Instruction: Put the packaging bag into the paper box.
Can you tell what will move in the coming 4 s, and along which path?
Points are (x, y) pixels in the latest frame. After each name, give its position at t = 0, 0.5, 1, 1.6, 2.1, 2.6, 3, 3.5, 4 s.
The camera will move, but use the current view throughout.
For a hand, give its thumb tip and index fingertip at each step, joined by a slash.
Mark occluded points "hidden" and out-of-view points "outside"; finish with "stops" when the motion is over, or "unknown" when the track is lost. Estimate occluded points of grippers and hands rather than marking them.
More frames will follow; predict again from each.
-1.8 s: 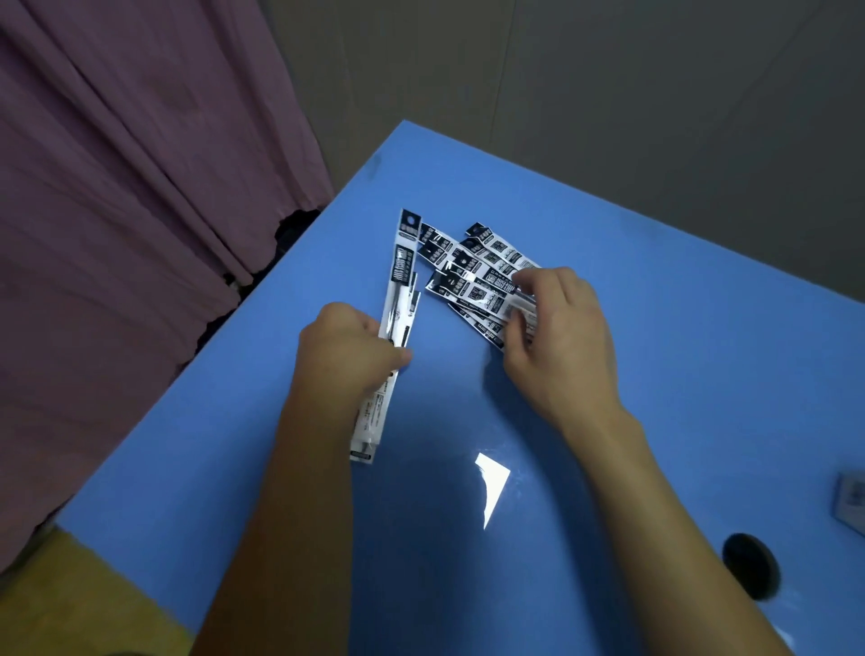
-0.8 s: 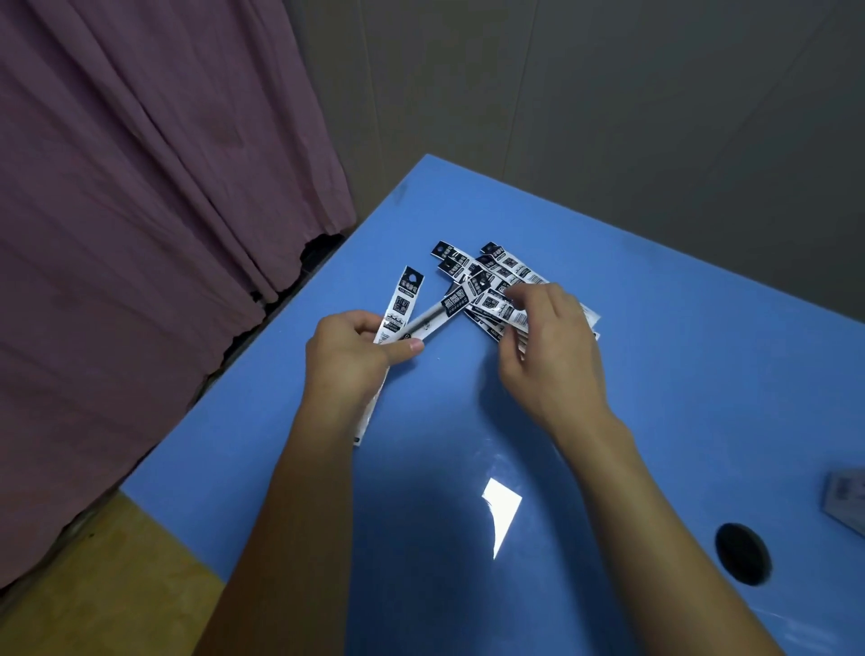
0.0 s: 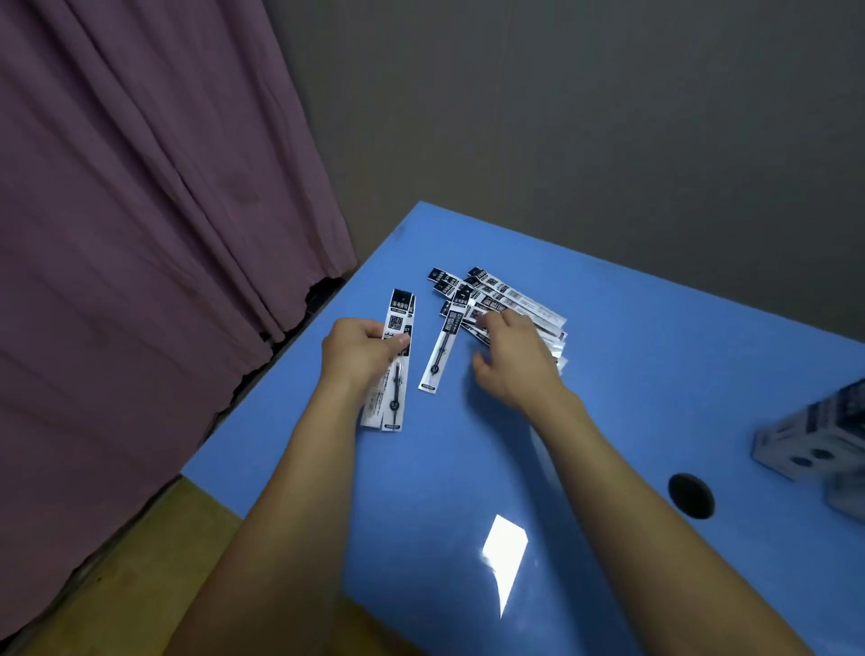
bunch of black-and-white refill bags: (392, 363) (404, 408) (672, 612) outside outside outside outside hidden hidden
left hand: (408, 340)/(403, 343) (425, 379)/(425, 384) (727, 609)/(708, 613) outside outside outside outside unknown
right hand: (483, 351)/(484, 327) (528, 440)/(542, 408) outside/(821, 629) outside outside outside outside outside outside

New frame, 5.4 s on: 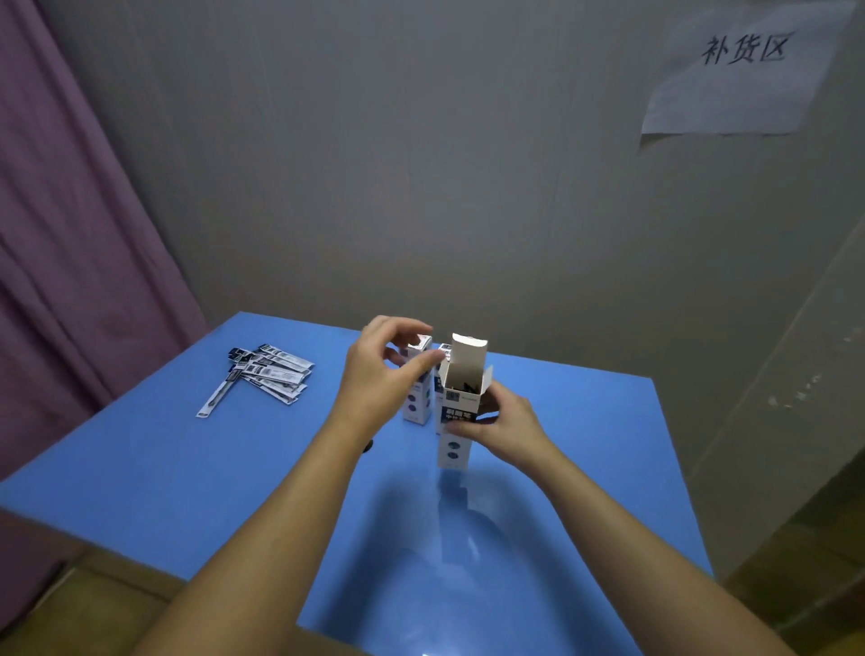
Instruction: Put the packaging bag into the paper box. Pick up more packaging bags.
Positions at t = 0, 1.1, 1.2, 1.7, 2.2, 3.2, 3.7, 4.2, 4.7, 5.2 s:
bunch of black-and-white refill bags: hidden hidden hidden hidden hidden hidden (213, 402) (180, 401) (168, 397) (158, 406)
left hand: (440, 353)/(432, 334) (286, 430)/(284, 415) (249, 446)/(245, 429) (102, 487)/(96, 478) (77, 454)/(78, 460) (266, 356)/(246, 375) (222, 383)/(205, 378) (194, 390)/(183, 391) (165, 388)/(163, 386) (157, 390)/(152, 388)
right hand: (451, 428)/(460, 396) (368, 466)/(366, 447) (351, 463)/(354, 446) (259, 456)/(265, 438) (233, 437)/(245, 419) (302, 356)/(312, 345) (295, 355)/(304, 345) (265, 359)/(273, 351) (261, 361)/(269, 352) (254, 365)/(259, 360)

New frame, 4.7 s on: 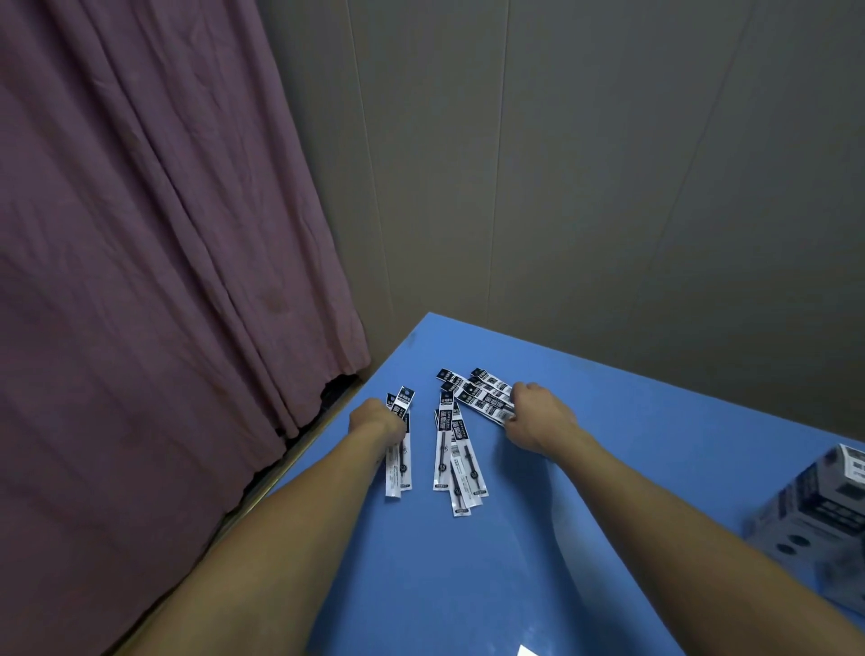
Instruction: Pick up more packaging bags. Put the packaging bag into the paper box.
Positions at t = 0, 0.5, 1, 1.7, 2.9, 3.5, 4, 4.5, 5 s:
bunch of black-and-white refill bags: (395, 446) (382, 455) (386, 471) (373, 466) (731, 641) outside outside outside outside
left hand: (390, 433)/(388, 430) (381, 434)/(371, 427) (404, 461)/(383, 447) (392, 464)/(362, 444) (747, 655)/(739, 645) outside outside outside outside
right hand: (513, 414)/(517, 399) (507, 421)/(507, 410) (501, 434)/(499, 424) (501, 444)/(498, 431) outside outside outside outside outside

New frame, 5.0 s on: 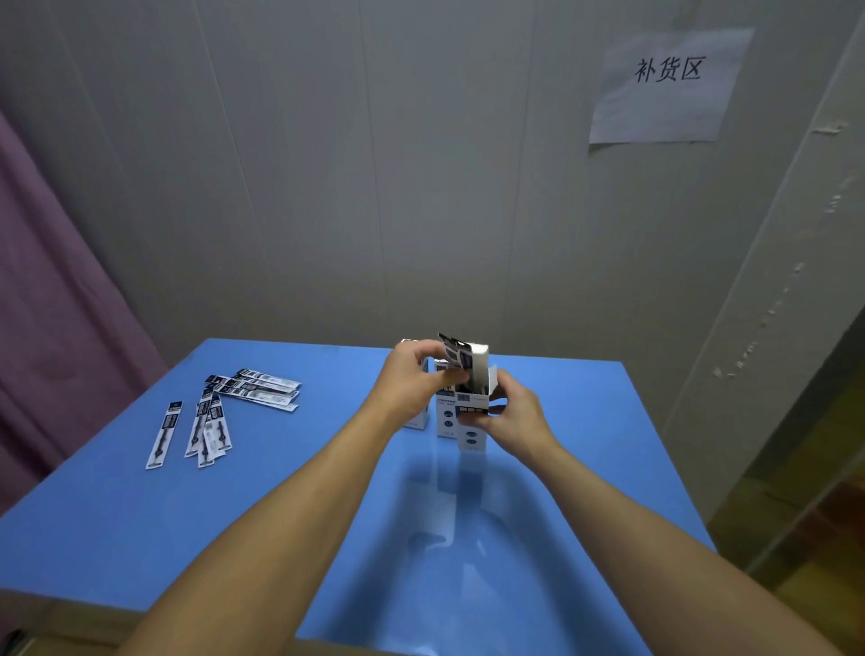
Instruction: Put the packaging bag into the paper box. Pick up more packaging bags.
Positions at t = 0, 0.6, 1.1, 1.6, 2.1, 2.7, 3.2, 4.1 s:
open white-and-black paper box: (472, 410) (475, 414) (469, 414) (471, 418) (483, 431) stops
bunch of black-and-white refill bags: (461, 365) (459, 345) (468, 356) (470, 382) hidden hidden hidden hidden
left hand: (464, 374)/(465, 363) (468, 341)/(459, 338) (477, 360)/(471, 355) (478, 392)/(474, 350) (417, 399)/(438, 380) (362, 433)/(369, 416) (218, 484)/(193, 467) (72, 467)/(64, 456)
right hand: (464, 419)/(474, 390) (466, 425)/(476, 396) (459, 426)/(471, 399) (461, 423)/(474, 393) (473, 442)/(491, 418) (453, 500)/(461, 481) (355, 453)/(356, 433) (196, 445)/(206, 421)

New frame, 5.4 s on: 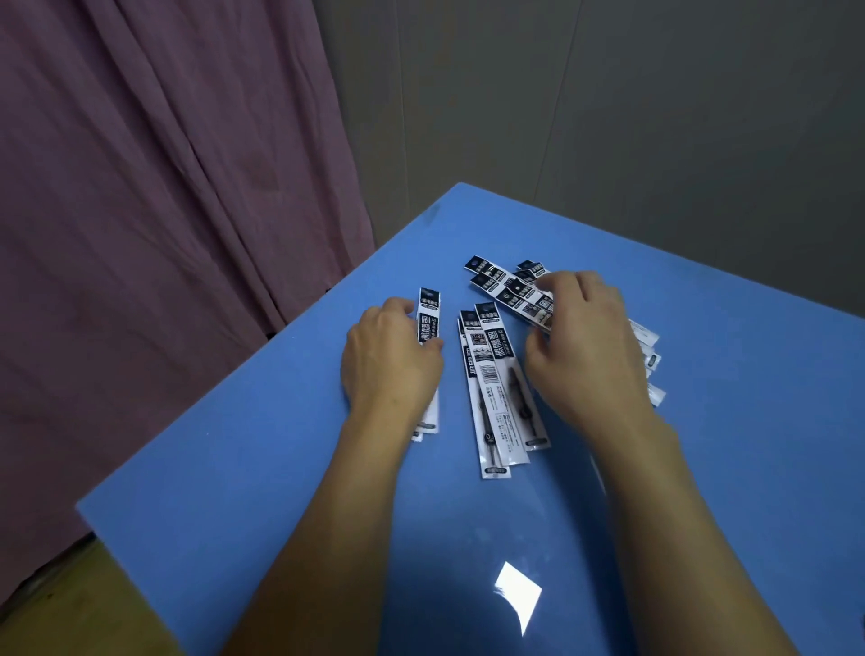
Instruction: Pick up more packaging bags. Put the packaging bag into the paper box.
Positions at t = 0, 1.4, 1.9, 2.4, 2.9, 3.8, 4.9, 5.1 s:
bunch of black-and-white refill bags: (428, 363) (387, 337) (505, 566) hidden hidden hidden hidden hidden
left hand: (436, 334)/(405, 300) (389, 360)/(387, 310) (513, 614)/(490, 571) unknown
right hand: (548, 325)/(547, 280) (514, 389)/(514, 338) outside/(806, 632) unknown

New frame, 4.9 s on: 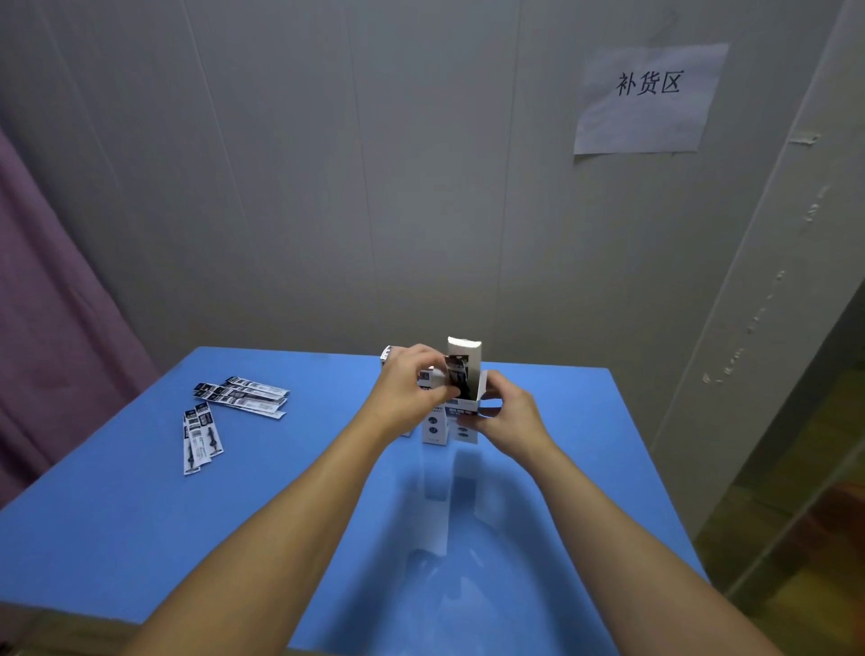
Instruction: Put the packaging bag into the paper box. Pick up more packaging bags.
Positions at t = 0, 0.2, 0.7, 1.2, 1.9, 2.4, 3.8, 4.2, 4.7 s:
open white-and-black paper box: (465, 406) (465, 409) (494, 427) (491, 425) (491, 425) (491, 425) hidden hidden hidden
bunch of black-and-white refill bags: (195, 442) (195, 442) (195, 442) (195, 442) (195, 442) (195, 442) (195, 442) (192, 450) (170, 458)
left hand: (455, 387)/(455, 371) (457, 382)/(458, 355) (400, 393)/(411, 380) (376, 425)/(381, 413) (238, 479)/(233, 461) (89, 517)/(79, 505) (186, 409)/(165, 438) (193, 433)/(172, 436) (178, 442)/(171, 435)
right hand: (462, 423)/(467, 393) (462, 423)/(470, 393) (487, 432)/(503, 412) (504, 490)/(513, 479) (367, 467)/(362, 442) (238, 467)/(237, 443) (208, 414)/(212, 392) (221, 415)/(224, 395) (226, 422)/(232, 401)

